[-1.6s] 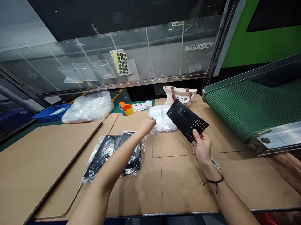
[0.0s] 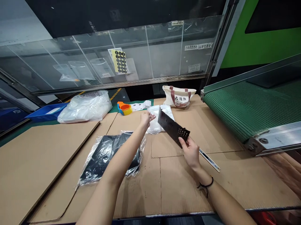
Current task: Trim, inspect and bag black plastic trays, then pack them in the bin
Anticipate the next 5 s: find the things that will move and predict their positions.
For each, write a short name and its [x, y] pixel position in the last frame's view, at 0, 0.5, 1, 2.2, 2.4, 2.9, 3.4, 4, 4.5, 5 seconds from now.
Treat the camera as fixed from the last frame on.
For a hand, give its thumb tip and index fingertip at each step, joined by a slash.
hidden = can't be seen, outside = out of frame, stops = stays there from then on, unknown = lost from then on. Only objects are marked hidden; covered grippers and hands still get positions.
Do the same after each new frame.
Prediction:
black plastic tray: [173, 128] [178, 127] [178, 127] [171, 150] [171, 154] [163, 159] [154, 154] [143, 147] [91, 163] [97, 160]
clear plastic bag: [155, 119] [154, 120] [141, 107] [156, 127] [157, 128] [155, 140] [165, 137] [144, 146] [91, 163] [97, 160]
left hand: [153, 111]/[152, 111] [149, 115]/[149, 115] [133, 103]/[135, 104] [156, 125]/[157, 128] [155, 129]/[155, 127] [163, 146]/[169, 139] [177, 179]/[177, 158] [137, 172]/[141, 159] [78, 178]/[80, 183] [85, 176]/[85, 177]
right hand: [180, 138]/[179, 136] [183, 135]/[184, 139] [183, 135]/[183, 138] [184, 161]/[182, 159] [177, 173]/[181, 171] [171, 174]/[176, 170] unknown

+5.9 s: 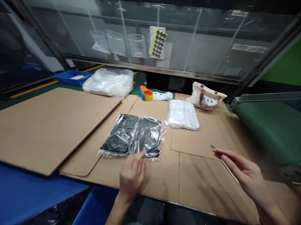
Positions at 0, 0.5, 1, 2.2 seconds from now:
black plastic tray: [121, 134] [122, 139] [147, 137] [191, 157]
clear plastic bag: [120, 136] [122, 139] [147, 139] [192, 156]
stack of bagged black trays: [148, 137] [148, 137] hidden [155, 139]
left hand: [141, 159]/[144, 150] [104, 147]/[107, 144] [124, 156]/[127, 154] [150, 136]/[139, 125]

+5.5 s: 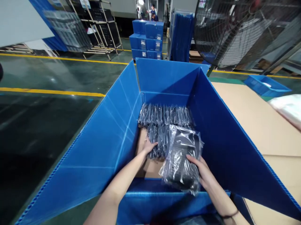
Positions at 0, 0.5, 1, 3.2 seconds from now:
stack of bagged black trays: [182, 161] [143, 136] [141, 139] hidden
stack of bagged black trays: [182, 157] [145, 135] [145, 138] hidden
right hand: [186, 155]/[187, 150] [144, 129]/[143, 129] [145, 145]/[145, 142] unknown

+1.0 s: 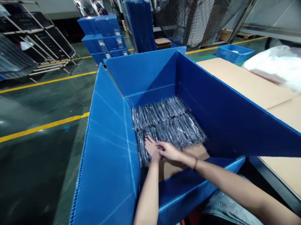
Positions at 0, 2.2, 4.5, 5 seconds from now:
left hand: [159, 141]/[154, 135] outside [300, 167]/outside outside

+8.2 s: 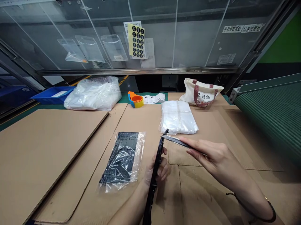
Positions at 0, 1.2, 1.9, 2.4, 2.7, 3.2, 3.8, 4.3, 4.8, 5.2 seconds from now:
black plastic tray: [154, 177] [172, 148] [187, 151] [185, 149] [181, 147] [184, 150] [182, 149] [177, 151] [176, 154] [225, 122]
metal utility knife: [182, 143] [200, 177] stops
left hand: [156, 154]/[163, 155] [164, 154]/[165, 152] [154, 146]/[165, 146] [156, 144]/[161, 144] [158, 145]/[157, 141] [163, 151]/[156, 134] [162, 151]/[154, 134] [158, 150]/[148, 135] [154, 151]/[147, 136] [175, 140]/[179, 136]
right hand: [189, 151]/[177, 140] [199, 147]/[190, 146] [216, 149]/[205, 149] [215, 146]/[202, 146] [206, 151]/[196, 148] [203, 155]/[213, 140] [200, 156]/[216, 139] [205, 156]/[197, 145] [204, 160]/[193, 155] [226, 142]/[226, 135]

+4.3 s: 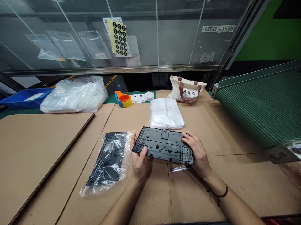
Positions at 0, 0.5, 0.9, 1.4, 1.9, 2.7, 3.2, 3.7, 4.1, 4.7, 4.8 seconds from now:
black plastic tray: [163, 145] [161, 148] [205, 115] [211, 114] [205, 116] [187, 128] [182, 130] [189, 140] [176, 141] [166, 142] [168, 141]
left hand: [144, 146]/[135, 133] [140, 148]/[134, 134] [162, 135]/[165, 131] [157, 127]/[160, 130] [155, 127]/[158, 129] [162, 119]/[159, 122] [153, 106]/[155, 108] [156, 113]/[155, 116] [156, 116]/[157, 119] [145, 117]/[150, 118] [146, 117]/[150, 119]
right hand: [188, 147]/[181, 138] [188, 151]/[177, 147] [206, 132]/[207, 127] [215, 131]/[215, 125] [210, 133]/[209, 126] [194, 140]/[191, 134] [189, 143]/[185, 143] [210, 149]/[203, 143] [188, 149]/[186, 146] [175, 150]/[175, 149] [174, 151]/[174, 150]

